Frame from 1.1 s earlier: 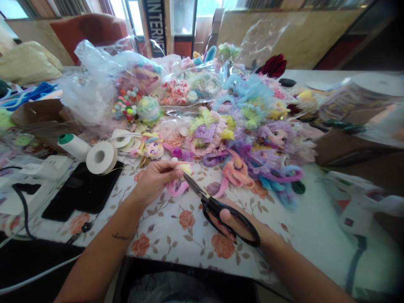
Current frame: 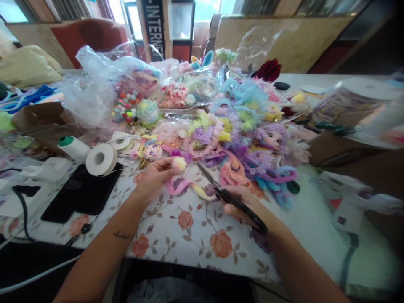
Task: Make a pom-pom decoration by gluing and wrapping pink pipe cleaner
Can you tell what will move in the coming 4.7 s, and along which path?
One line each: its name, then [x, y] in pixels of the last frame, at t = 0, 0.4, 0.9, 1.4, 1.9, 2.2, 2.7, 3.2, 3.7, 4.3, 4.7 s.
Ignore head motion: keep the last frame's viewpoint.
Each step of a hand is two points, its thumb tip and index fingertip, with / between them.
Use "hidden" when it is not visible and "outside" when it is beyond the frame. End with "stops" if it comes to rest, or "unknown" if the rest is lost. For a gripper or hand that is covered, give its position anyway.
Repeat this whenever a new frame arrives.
black-handled scissors: [225, 194] [202, 208] [199, 215] stops
small yellow and pink pom-pom: [179, 164] [159, 150] [183, 169] [186, 177] [195, 184] [194, 187] [194, 189] [199, 189] [198, 193] stops
left hand: [181, 168]/[181, 159] [156, 147]/[155, 147] [183, 168]/[184, 163] [188, 177]/[188, 172] [195, 183]/[193, 181] [195, 187]/[192, 183] [197, 189]/[193, 180] [200, 188]/[195, 182] [200, 194]/[194, 188] [201, 193]/[195, 188] [199, 190]/[193, 187]
right hand: [218, 208]/[230, 212] [210, 217]/[209, 210] [280, 178]/[277, 179] [219, 184]/[214, 176] [198, 187]/[194, 184] [200, 188]/[194, 187] [199, 190]/[191, 188] [201, 190]/[197, 186] [199, 192]/[193, 193] [199, 193]/[194, 191] [199, 193]/[194, 190]

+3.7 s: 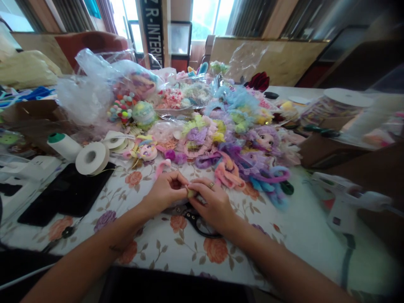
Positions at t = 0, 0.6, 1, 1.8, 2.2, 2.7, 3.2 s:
small yellow and pink pom-pom: [191, 192] [192, 191] [190, 190] [191, 190] [194, 181] [193, 188] [188, 183]
left hand: [193, 193]/[187, 186] [194, 191]/[188, 187] [192, 188]/[186, 185] [191, 190]/[186, 186] [192, 184]/[191, 178] [193, 188]/[186, 186] [197, 185]/[191, 184]
right hand: [192, 191]/[186, 191] [192, 191]/[187, 190] [192, 192]/[187, 187] [194, 193]/[189, 188] [192, 187]/[193, 180] [193, 187]/[190, 188] [193, 187]/[185, 183]

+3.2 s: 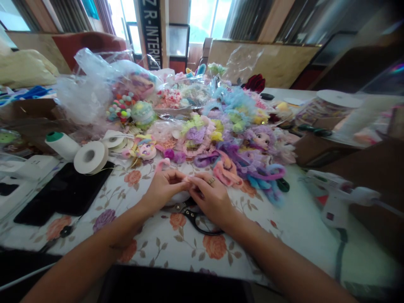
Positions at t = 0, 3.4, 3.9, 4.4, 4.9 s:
small yellow and pink pom-pom: [187, 181] hidden hidden hidden [178, 173]
left hand: [197, 182]/[191, 181] [173, 163]/[185, 152] [183, 160]/[195, 150] unknown
right hand: [192, 184]/[185, 180] [145, 199]/[138, 176] [151, 191]/[147, 159] [138, 203]/[133, 170] [194, 174]/[192, 157]

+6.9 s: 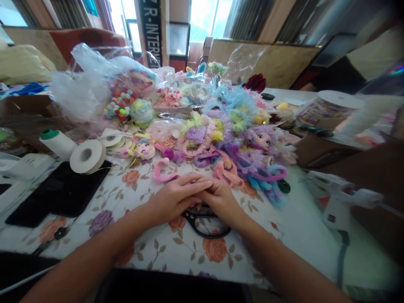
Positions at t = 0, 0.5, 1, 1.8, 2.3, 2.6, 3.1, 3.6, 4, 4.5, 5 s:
left hand: [197, 196]/[209, 179] [186, 169]/[185, 163] [199, 196]/[197, 181] [195, 190]/[195, 166] [189, 173]/[191, 168] [196, 183]/[195, 181] [194, 182]/[197, 175] [186, 170]/[189, 171] [194, 195]/[206, 185] [182, 166]/[189, 165] [193, 183]/[191, 179]
right hand: [191, 185]/[193, 193] [195, 178]/[196, 186] [192, 187]/[193, 192] [194, 180]/[195, 189] [196, 179]/[195, 186] [192, 183]/[189, 190] [193, 181]/[193, 191] [194, 181]/[193, 189] [195, 187]/[193, 198] [198, 181]/[197, 186] [197, 183]/[193, 185]

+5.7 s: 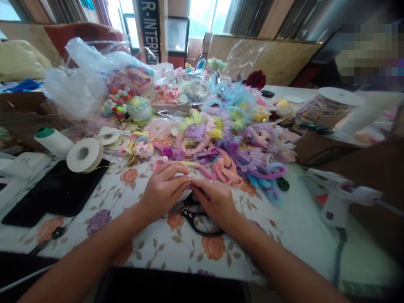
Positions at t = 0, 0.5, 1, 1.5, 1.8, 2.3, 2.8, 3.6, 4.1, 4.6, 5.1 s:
black-handled scissors: [190, 215] [190, 215] [189, 212] [222, 181] [225, 176] stops
small yellow and pink pom-pom: hidden hidden [183, 187] [218, 158] [215, 158] [201, 170] [192, 179] [189, 181] [188, 191] [196, 179] [191, 187]
left hand: [188, 181]/[194, 181] [186, 181]/[192, 185] [145, 148]/[150, 157] [159, 149]/[160, 151] [157, 132]/[159, 142] [188, 230]/[195, 233] [189, 179]/[191, 174] [183, 168]/[185, 170] [197, 198]/[197, 197] [192, 183]/[195, 167] [196, 194]/[195, 185]
right hand: [192, 185]/[186, 183] [191, 186]/[186, 186] [199, 193]/[190, 194] [225, 163]/[224, 161] [222, 163]/[220, 164] [205, 171]/[208, 174] [194, 178]/[197, 185] [203, 187]/[198, 188] [206, 182]/[200, 185] [201, 175]/[202, 179] [192, 186]/[187, 184]

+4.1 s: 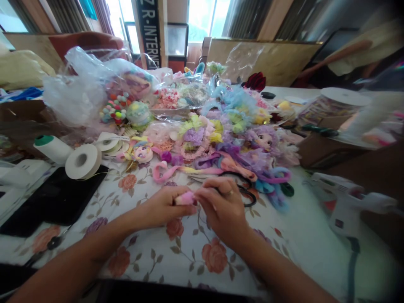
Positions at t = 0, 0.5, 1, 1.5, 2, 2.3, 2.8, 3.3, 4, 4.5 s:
small yellow and pink pom-pom: [186, 199] [195, 186] [190, 194] [190, 194] [191, 199] [192, 199] [192, 180] [188, 190] stops
left hand: [196, 206]/[196, 205] [190, 190]/[193, 173] [195, 202]/[194, 191] [196, 199]/[195, 192] [194, 201]/[199, 190] [197, 205]/[201, 189] [170, 166]/[172, 158] [190, 190]/[190, 185] [191, 189]/[193, 182] [193, 193]/[193, 183]
right hand: [205, 189]/[199, 193] [199, 182]/[201, 185] [190, 193]/[185, 191] [187, 197]/[186, 197] [188, 194]/[188, 197] [189, 196]/[189, 198] [194, 185]/[198, 194] [189, 192]/[190, 196] [191, 190]/[192, 199] [192, 192]/[192, 202]

